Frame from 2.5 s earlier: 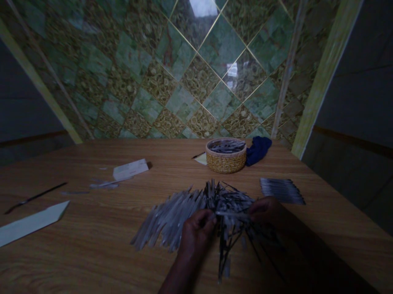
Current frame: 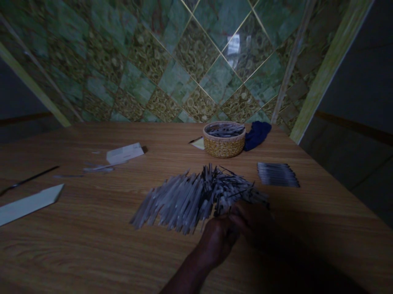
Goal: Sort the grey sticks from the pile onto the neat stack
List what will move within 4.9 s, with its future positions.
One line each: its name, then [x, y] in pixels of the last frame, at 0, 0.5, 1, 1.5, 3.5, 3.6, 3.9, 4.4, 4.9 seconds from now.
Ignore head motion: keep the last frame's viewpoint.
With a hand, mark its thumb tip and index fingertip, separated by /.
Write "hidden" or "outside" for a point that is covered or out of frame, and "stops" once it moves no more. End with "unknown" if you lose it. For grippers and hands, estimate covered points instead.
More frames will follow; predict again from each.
translucent grey stick sleeve: hidden hidden [227, 229] [228, 235] [214, 223] [214, 224] [215, 224] [219, 226] [221, 230]
left hand: [239, 235]/[246, 239] [238, 237]/[246, 243] [235, 221]/[237, 223] unknown
right hand: [232, 216]/[235, 222] [230, 217]/[232, 223] [237, 206]/[239, 213] [233, 205]/[237, 216] unknown

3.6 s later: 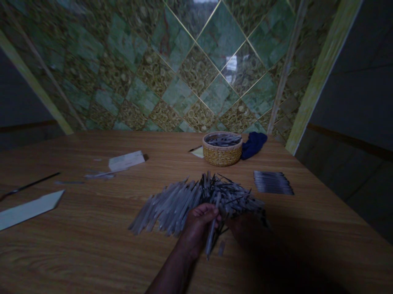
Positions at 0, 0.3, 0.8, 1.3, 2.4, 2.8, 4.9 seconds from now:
translucent grey stick sleeve: [212, 227] [213, 228] [217, 229] [219, 233] [219, 233] [221, 232] [213, 219]
left hand: [220, 210]/[218, 212] [221, 210]/[218, 214] [226, 219]/[223, 221] [228, 224]/[226, 225] [227, 223]/[226, 224] [228, 224]/[227, 225] [218, 211]/[214, 208]
right hand: [226, 226]/[227, 219] [236, 219]/[233, 216] [251, 193]/[248, 194] [250, 193]/[247, 193] [250, 194]/[246, 193] [242, 202]/[241, 207] unknown

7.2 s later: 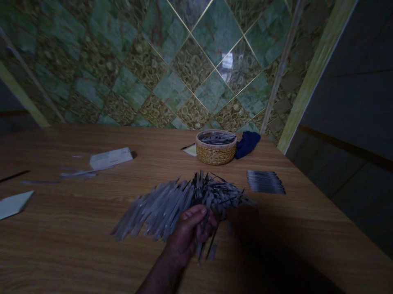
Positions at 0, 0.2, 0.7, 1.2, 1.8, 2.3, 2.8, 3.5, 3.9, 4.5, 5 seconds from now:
translucent grey stick sleeve: [204, 223] [204, 224] [205, 225] [210, 229] [210, 228] stops
left hand: [209, 209]/[212, 217] [211, 210]/[212, 219] [212, 212]/[213, 223] [215, 216]/[217, 228] [215, 216]/[218, 229] [214, 217]/[217, 229] [215, 217]/[218, 229] [218, 219]/[218, 234] [223, 222]/[220, 235] stops

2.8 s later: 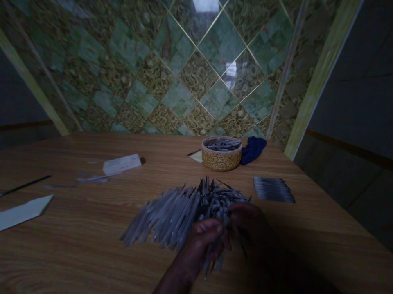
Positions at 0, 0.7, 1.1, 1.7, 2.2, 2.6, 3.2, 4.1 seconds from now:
translucent grey stick sleeve: [219, 236] [221, 236] [222, 237] [221, 235] [220, 235] [222, 235] [222, 231] [226, 226]
left hand: [222, 225]/[225, 237] [225, 226]/[226, 242] [230, 231]/[228, 244] [230, 231]/[226, 243] [230, 230]/[227, 242] [230, 230]/[227, 244] [227, 233]/[227, 240] [223, 230]/[222, 235]
right hand: [232, 216]/[229, 213] [235, 220]/[233, 220] [236, 223]/[242, 229] [234, 222]/[241, 230] [235, 219]/[243, 229] [236, 223]/[238, 228] [234, 216]/[243, 229] [234, 217]/[239, 226]

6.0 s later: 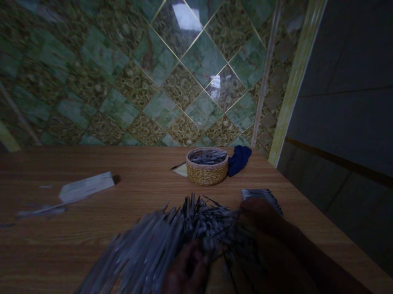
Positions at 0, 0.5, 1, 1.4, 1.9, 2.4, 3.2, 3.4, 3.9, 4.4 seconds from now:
right hand: [246, 211]/[243, 212] [261, 192]/[259, 194] [259, 195]/[258, 197] [246, 230]/[246, 237] [238, 244]/[237, 249] [223, 257]/[221, 258] [206, 262]/[207, 256] [211, 269]/[212, 266] [233, 242]/[231, 245] [240, 227]/[238, 229]

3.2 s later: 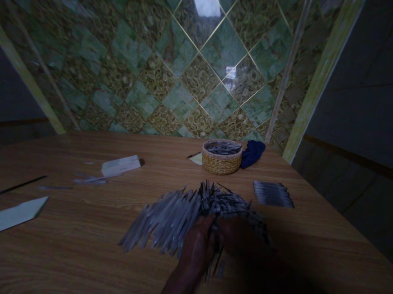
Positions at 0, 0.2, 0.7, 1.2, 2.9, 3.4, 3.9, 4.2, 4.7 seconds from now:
left hand: [212, 235]/[219, 220] [218, 241]/[223, 245] [222, 247]/[224, 245] [221, 239]/[218, 237] unknown
right hand: [220, 232]/[220, 228] [224, 238]/[224, 237] [244, 220]/[242, 222] [250, 210]/[248, 212] [255, 225]/[256, 230] [249, 232]/[241, 229] [245, 229]/[239, 233] [244, 231]/[238, 233] [261, 206]/[256, 209]

